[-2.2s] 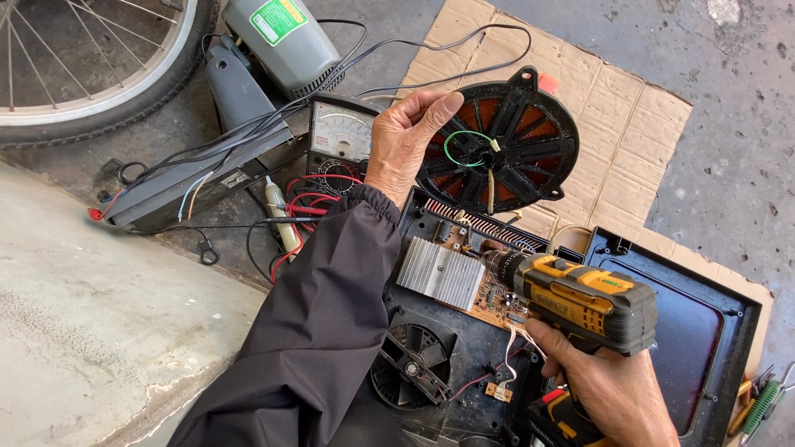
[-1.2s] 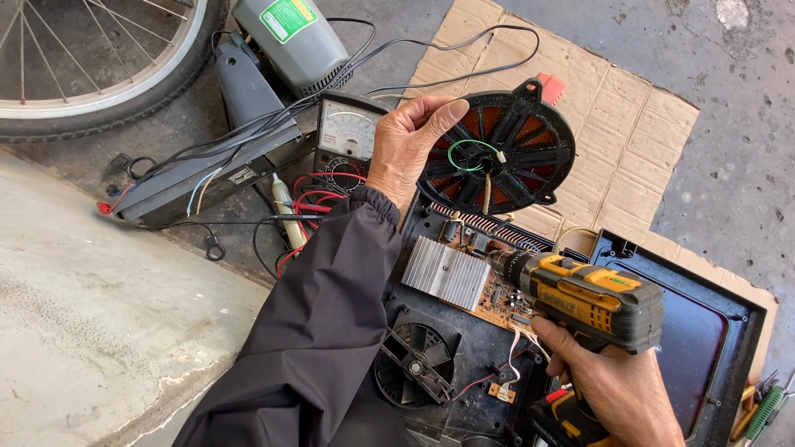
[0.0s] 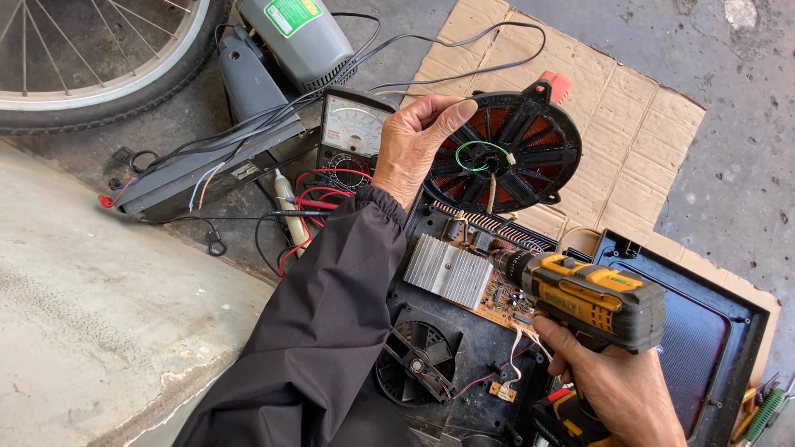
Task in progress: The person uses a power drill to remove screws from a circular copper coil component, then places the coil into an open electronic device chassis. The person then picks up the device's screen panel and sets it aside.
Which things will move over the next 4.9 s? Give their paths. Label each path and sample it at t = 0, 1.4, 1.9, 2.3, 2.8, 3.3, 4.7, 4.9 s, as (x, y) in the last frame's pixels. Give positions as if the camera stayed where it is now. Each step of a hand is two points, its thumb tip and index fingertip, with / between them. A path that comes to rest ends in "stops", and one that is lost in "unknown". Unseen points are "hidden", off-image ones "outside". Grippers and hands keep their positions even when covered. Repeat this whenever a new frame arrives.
round copper coil in black frame: (504, 153) (479, 150) (487, 151) (493, 152) (480, 148) (477, 147) (463, 136) (465, 138)
yellow and black cordless drill: (589, 303) (564, 263) (556, 257) (551, 254) (552, 250) (548, 249) (553, 233) (549, 234)
left hand: (471, 108)/(470, 106) (437, 115)/(439, 108) (445, 118)/(445, 110) (457, 117)/(457, 112) (445, 114)/(446, 108) (440, 113)/(442, 109) (426, 95)/(420, 94) (431, 105)/(421, 88)
right hand: (539, 317)/(540, 308) (524, 295)/(528, 279) (519, 293)/(516, 257) (514, 292)/(512, 257) (520, 291)/(513, 255) (518, 289)/(514, 254) (535, 270)/(543, 250) (532, 267)/(541, 245)

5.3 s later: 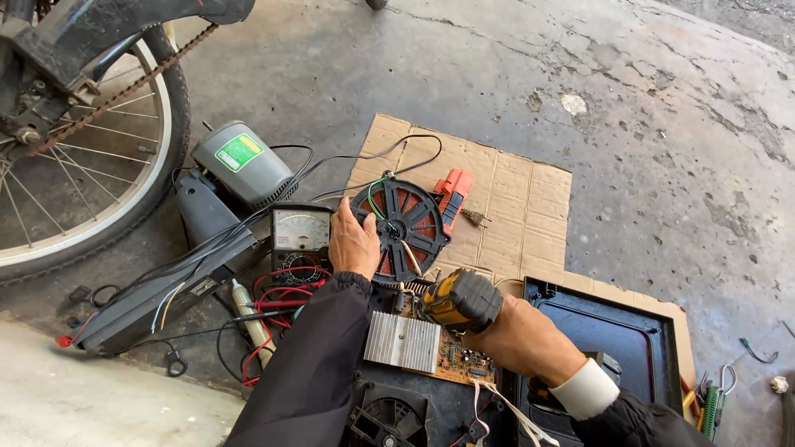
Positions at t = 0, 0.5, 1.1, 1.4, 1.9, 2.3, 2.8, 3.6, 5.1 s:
yellow and black cordless drill: (462, 303) (460, 306) (456, 288) (452, 291) (444, 291) stops
left hand: (370, 214)/(343, 197) (370, 225)/(343, 213) (400, 318)/(411, 295) (393, 314)/(409, 297) (399, 312)/(407, 298) (403, 309)/(414, 295) (401, 308)/(412, 296) (399, 310)/(401, 300) (393, 308)/(407, 304)
right hand: (458, 339)/(465, 314) (451, 339)/(466, 321) (447, 330)/(458, 332) (446, 336)/(454, 327) (444, 331)/(445, 313) (421, 338)/(440, 296) (435, 337)/(442, 307) (427, 334)/(440, 296) (434, 341)/(436, 321)

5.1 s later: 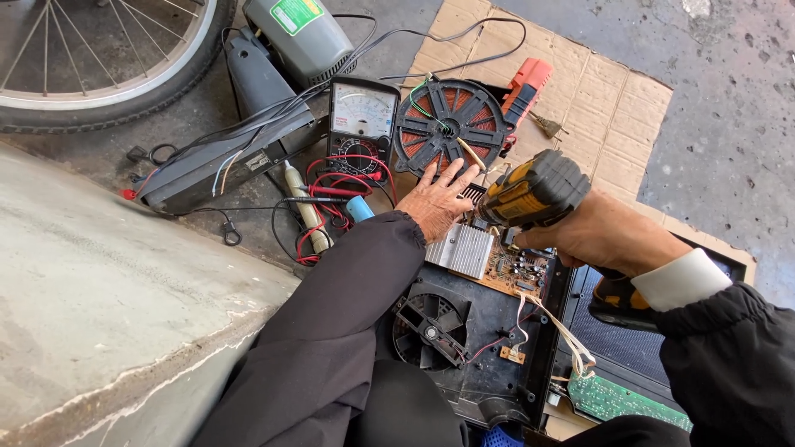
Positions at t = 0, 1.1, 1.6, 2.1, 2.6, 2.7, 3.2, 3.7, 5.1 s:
yellow and black cordless drill: (535, 194) (531, 193) (536, 208) (656, 209) outside outside outside outside outside
left hand: (451, 212)/(466, 210) (453, 211)/(471, 206) (451, 210)/(468, 207) (455, 221)/(480, 192) (475, 350)/(513, 334) (463, 356)/(494, 342) (467, 349)/(470, 354) (505, 344)/(504, 317) (499, 344)/(509, 324)
right hand: (516, 241)/(516, 223) (521, 240)/(511, 202) (535, 242)/(528, 206) (628, 262)/(629, 210) outside outside outside outside outside/(619, 427)

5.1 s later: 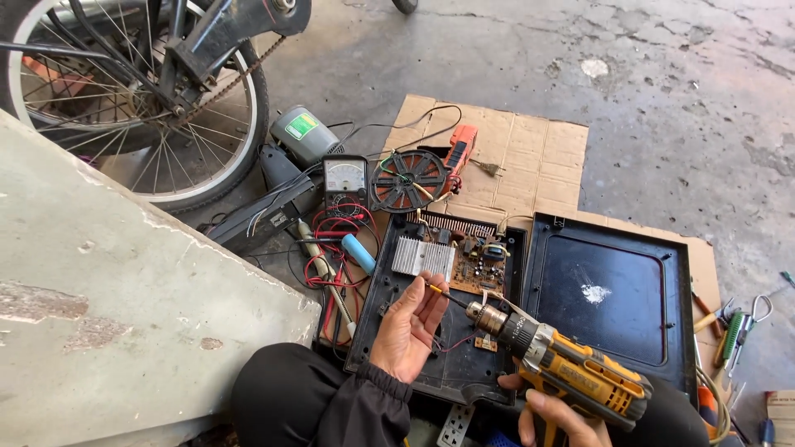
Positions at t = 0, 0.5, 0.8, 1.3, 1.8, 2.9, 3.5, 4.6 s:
yellow and black cordless drill: (574, 372) (590, 330) (601, 302) (621, 248) (607, 231) (552, 239) (523, 232) (493, 197)
left hand: (417, 284)/(429, 276) (412, 268)/(423, 262) (420, 242)/(437, 234) (454, 235)/(453, 231) (443, 191)/(446, 202) (436, 226)/(438, 219) (433, 229)/(430, 216) (425, 234)/(429, 206)

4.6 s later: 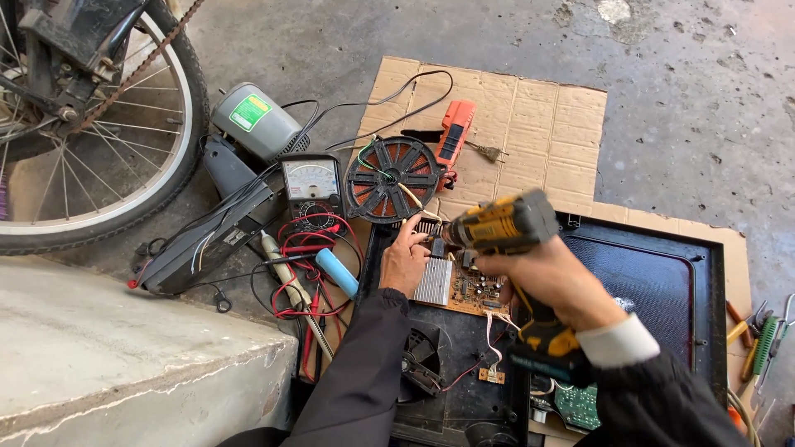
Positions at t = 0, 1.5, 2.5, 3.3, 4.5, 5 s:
round copper coil in black frame: (391, 179) (391, 179) (391, 179) (399, 177) (420, 180) (412, 178)
yellow and black cordless drill: (504, 230) (432, 187) (445, 193) (452, 200) (453, 199) (448, 201)
left hand: (415, 249)/(419, 213) (414, 243)/(421, 219) (463, 201)/(454, 172) (364, 156)/(362, 169) (404, 129)/(382, 141) (396, 135)/(373, 143)
right hand: (475, 263)/(481, 245) (445, 235)/(456, 233) (447, 242)/(455, 244) (433, 244)/(450, 238) (433, 238)/(448, 241) (442, 246)/(448, 238)

